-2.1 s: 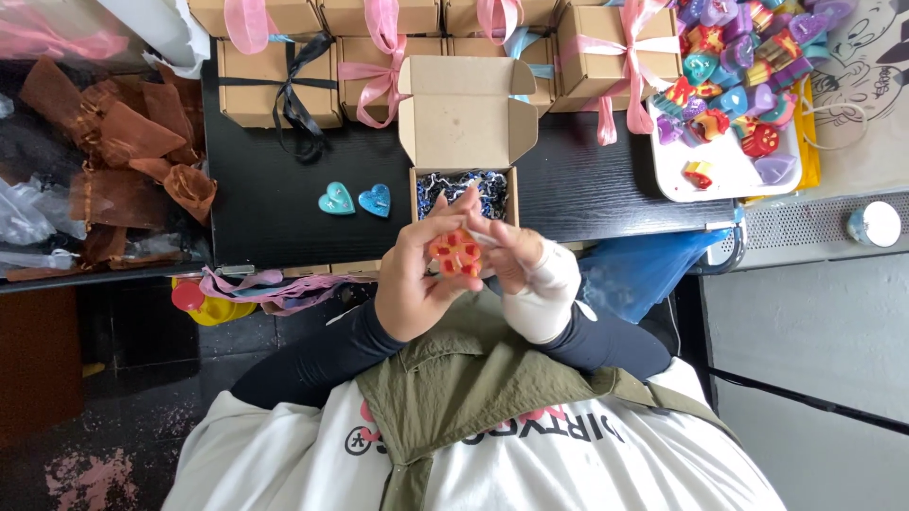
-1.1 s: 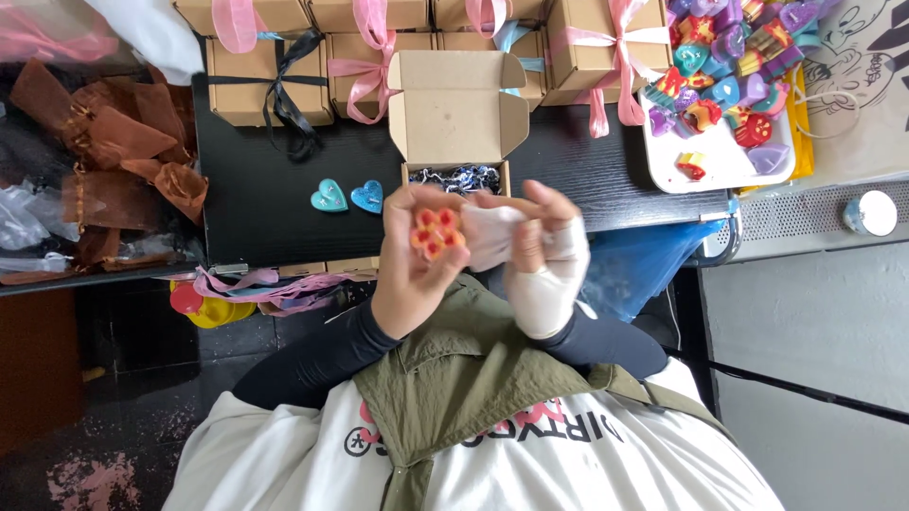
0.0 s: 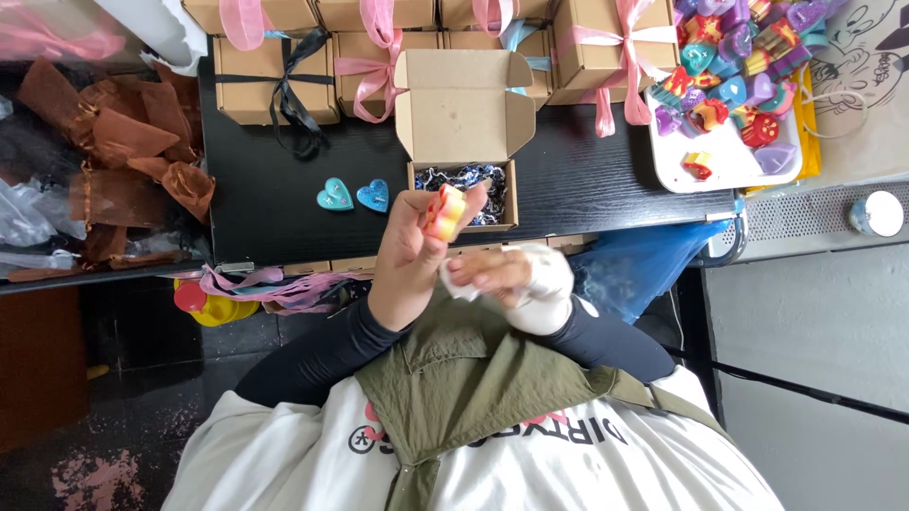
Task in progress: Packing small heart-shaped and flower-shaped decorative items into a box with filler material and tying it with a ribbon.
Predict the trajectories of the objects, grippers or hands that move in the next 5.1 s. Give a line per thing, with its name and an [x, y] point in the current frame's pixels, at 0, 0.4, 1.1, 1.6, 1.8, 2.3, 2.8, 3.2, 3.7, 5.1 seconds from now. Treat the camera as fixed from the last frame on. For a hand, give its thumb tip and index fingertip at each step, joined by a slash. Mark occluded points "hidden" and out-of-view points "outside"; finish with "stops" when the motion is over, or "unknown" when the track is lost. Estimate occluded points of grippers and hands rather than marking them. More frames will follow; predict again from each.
red and yellow flower-shaped candle: [445, 213] [477, 235] [426, 193] [429, 201] [421, 204] [268, 209] stops
white wipe: [460, 278] [508, 256] [733, 168] [736, 133] [745, 130] stops
open cardboard box with shredded filler: [463, 173] [463, 173] [463, 173] [463, 173] [463, 173] [437, 164] [430, 174] [436, 168] [441, 160] [441, 160]
left hand: [433, 238]/[445, 202] [483, 252]/[460, 212] [391, 193]/[448, 197] [391, 199]/[441, 187] [395, 214]/[420, 207] [290, 223]/[254, 213] [223, 198]/[194, 186] [87, 156]/[56, 146] outside outside
right hand: [492, 294]/[479, 283] [525, 234]/[500, 181] [703, 174]/[755, 155] [707, 140]/[754, 105] [683, 151]/[705, 133] [475, 243]/[480, 209] [482, 215]/[482, 204] [488, 199]/[490, 191] [494, 192]/[495, 186] [488, 190]/[485, 186]

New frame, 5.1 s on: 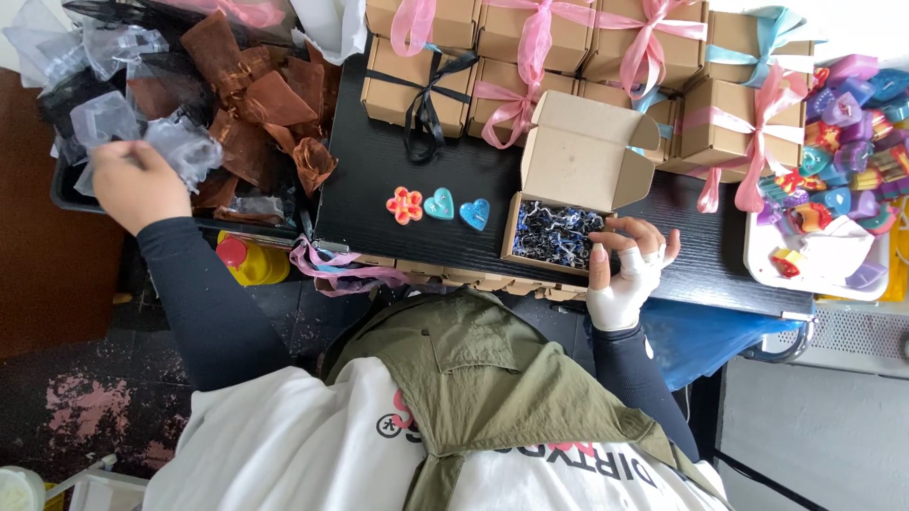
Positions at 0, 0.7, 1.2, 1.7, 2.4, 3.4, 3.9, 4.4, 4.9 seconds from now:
blue heart-shaped candle: [474, 213] [474, 213] [474, 213] [474, 213] [474, 213] [474, 213] [496, 213] [509, 280] [486, 270]
pale grey organza pouch: [182, 148] [197, 138] [221, 102] [506, 223] [554, 316] [402, 260] [415, 252] [478, 271] [485, 273]
pale grey organza pouch: hidden hidden [197, 82] [479, 201] [367, 217] [377, 314] hidden hidden hidden
left hand: [137, 150]/[133, 152] [171, 129]/[155, 121] [173, 108]/[145, 77] [466, 205]/[459, 193] [351, 189]/[329, 194] [430, 288]/[424, 263] [431, 253]/[420, 235] [484, 277]/[486, 252] [511, 292]/[501, 269]
right hand: [594, 245]/[591, 241] [588, 244]/[586, 242] [606, 253]/[610, 250] [510, 299]/[538, 253] [564, 300]/[560, 291] [468, 252]/[464, 192] [487, 238]/[503, 183] [485, 319]/[526, 258] [492, 332]/[521, 269]

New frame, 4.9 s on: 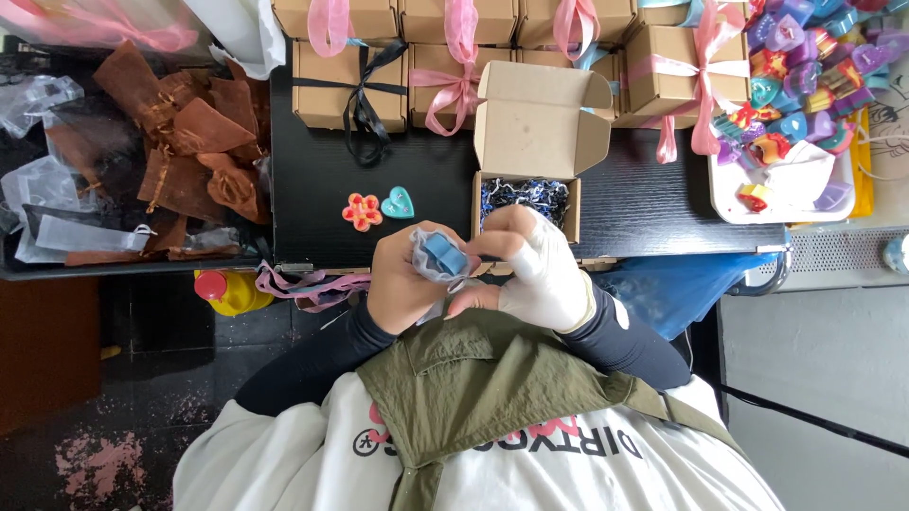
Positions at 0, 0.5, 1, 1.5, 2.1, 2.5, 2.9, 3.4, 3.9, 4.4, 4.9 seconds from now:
blue heart-shaped candle: [445, 255] [464, 297] [456, 278] [451, 260] [557, 216] [538, 208] [540, 211] [536, 204] [538, 198] [546, 202] [546, 202]
teal heart-shaped candle: [398, 203] [398, 203] [398, 203] [398, 203] [398, 203] [398, 203] [398, 203] [398, 203] [404, 199] [510, 261] [508, 285]
pale grey organza pouch: [440, 260] [469, 281] [465, 265] [455, 260] [564, 207] [542, 202] [545, 203] [544, 196] [544, 191] [556, 193] [556, 193]
pale grey organza pouch: hidden [408, 316] [424, 302] [431, 294] hidden hidden hidden hidden hidden hidden [460, 244]
left hand: [473, 273]/[459, 252] [453, 271]/[470, 262] [434, 222]/[451, 231] [411, 202]/[430, 215] [504, 252]/[490, 230] [490, 253]/[489, 245] [494, 255]/[492, 244] [442, 228]/[433, 202] [418, 223]/[397, 182] [495, 280]/[513, 225] [472, 228]/[447, 195]
right hand: [455, 318]/[469, 250] [491, 290]/[508, 274] [504, 272]/[509, 270] [558, 278]/[546, 279] [586, 199]/[633, 194] [559, 196]/[590, 190] [557, 208]/[559, 182] [524, 228]/[540, 195] [525, 214]/[550, 189] [515, 284]/[493, 224] [515, 319]/[485, 271]

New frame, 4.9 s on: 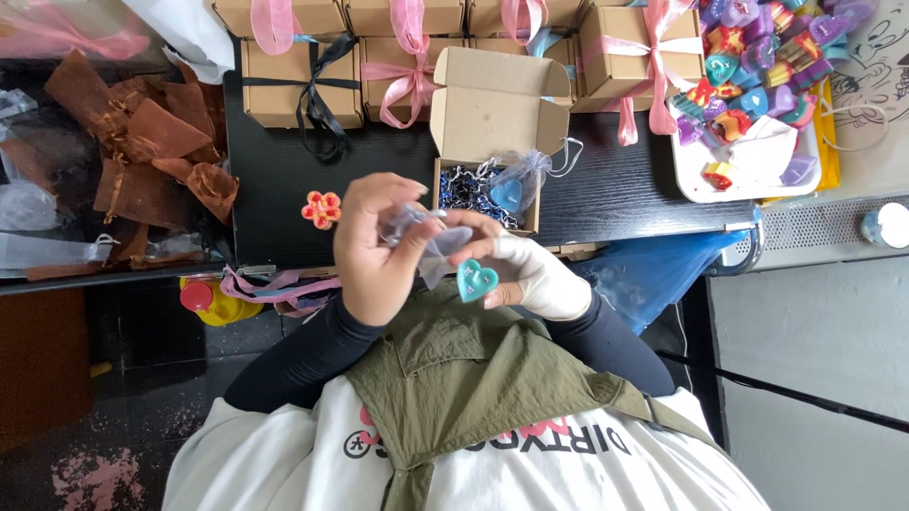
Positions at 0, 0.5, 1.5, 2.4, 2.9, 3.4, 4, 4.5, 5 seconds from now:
teal heart-shaped candle: [476, 280] [489, 267] [514, 304] [483, 272] [448, 254] [435, 278] [442, 269] [476, 210] [454, 192]
pale grey organza pouch: [428, 241] [454, 230] [458, 299] [456, 269] [449, 253] [445, 268] [449, 267] [483, 205] [452, 185]
left hand: [437, 224]/[410, 192] [437, 229]/[409, 221] [429, 267]/[436, 233] [466, 285]/[460, 249] [482, 283]/[456, 239] [432, 217]/[456, 226] [420, 208]/[442, 206] [455, 229]/[445, 224] [438, 245]/[452, 234]
right hand: [487, 313]/[456, 266] [488, 295]/[479, 246] [511, 333]/[493, 290] [477, 299]/[479, 246] [470, 285]/[468, 267] [477, 288]/[482, 274] [496, 309]/[495, 247] [497, 205]/[501, 188] [451, 179]/[451, 160]

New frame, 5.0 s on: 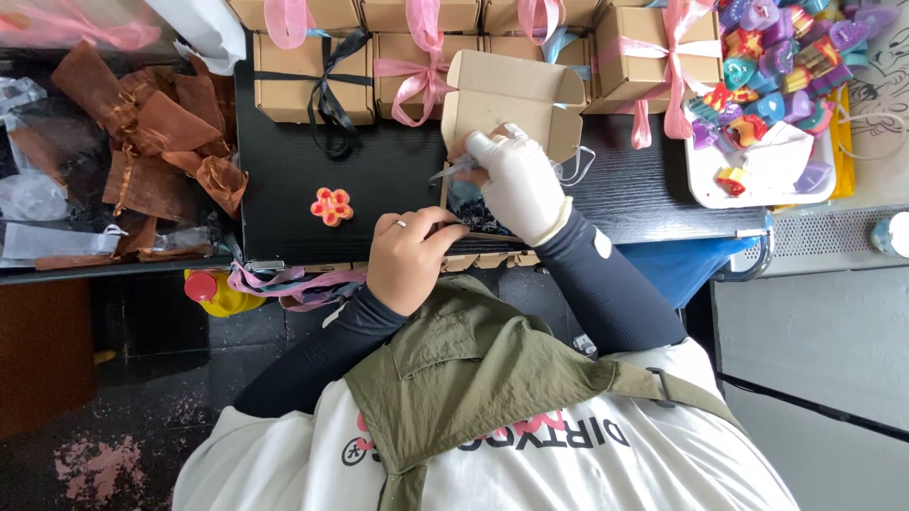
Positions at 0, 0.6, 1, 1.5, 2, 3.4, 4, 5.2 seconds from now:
red and yellow flower-shaped candle: [331, 206] [331, 206] [332, 206] [327, 203] [461, 232] [516, 303] [513, 299] [530, 260]
teal heart-shaped candle: [464, 189] [465, 179] [464, 172] [467, 169] stops
open cardboard box with shredded filler: [497, 170] [497, 168] [496, 159] [495, 151] stops
pale grey organza pouch: [463, 182] [460, 171] [460, 165] [451, 156] [468, 156] stops
black organza pouch: hidden hidden hidden hidden hidden [467, 262] [453, 300] [467, 258]
left hand: [446, 241]/[460, 231] [368, 216]/[349, 195] [358, 215]/[338, 195] [352, 221]/[317, 183] [470, 265]/[458, 202] [441, 238]/[442, 229] [452, 255]/[456, 265] [469, 280]/[473, 235]
right hand: [461, 176]/[462, 157] [465, 190]/[475, 168] [472, 161]/[483, 154] [458, 174]/[459, 159] [496, 268]/[466, 171] [534, 350]/[501, 292] [532, 345]/[492, 292] [517, 314]/[519, 241]

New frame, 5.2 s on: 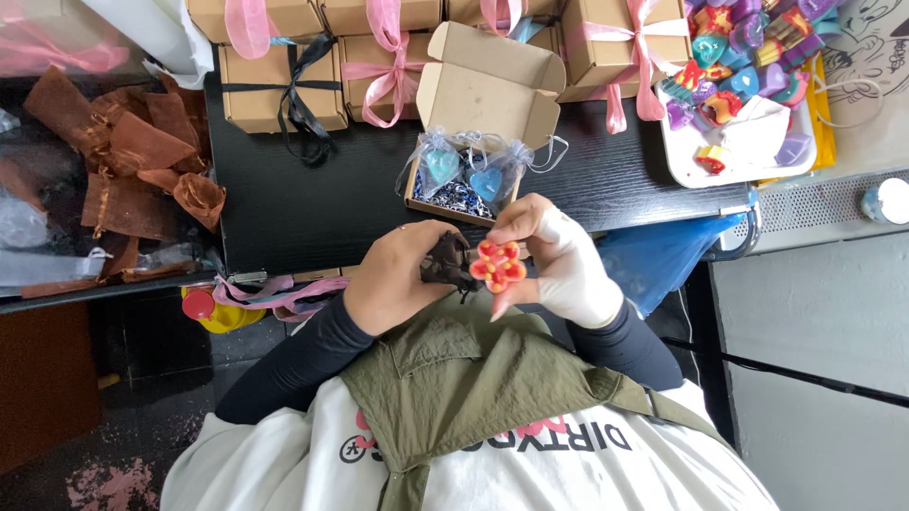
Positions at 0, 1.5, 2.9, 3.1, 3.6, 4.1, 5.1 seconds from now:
red and yellow flower-shaped candle: [497, 264] [454, 293] [453, 247] [479, 208] [460, 211] stops
open cardboard box with shredded filler: [472, 152] [472, 152] [472, 152] [472, 152] [462, 167] stops
pale grey organza pouch: [438, 159] [438, 159] [438, 159] [438, 159] [438, 159] [438, 159] [428, 175]
black organza pouch: [449, 261] [455, 277] [467, 240] [493, 201] [462, 202] stops
left hand: [453, 283]/[453, 238] [447, 269]/[474, 258] [415, 196]/[427, 204] [425, 203]/[413, 192] [435, 236]/[432, 229] [402, 202]/[393, 202] [442, 238]/[423, 228]
right hand: [498, 316]/[496, 242] [467, 302]/[485, 271] [464, 247]/[469, 226] [483, 205]/[490, 174] [450, 200]/[457, 171] [504, 177]/[573, 120] [480, 234]/[494, 221]

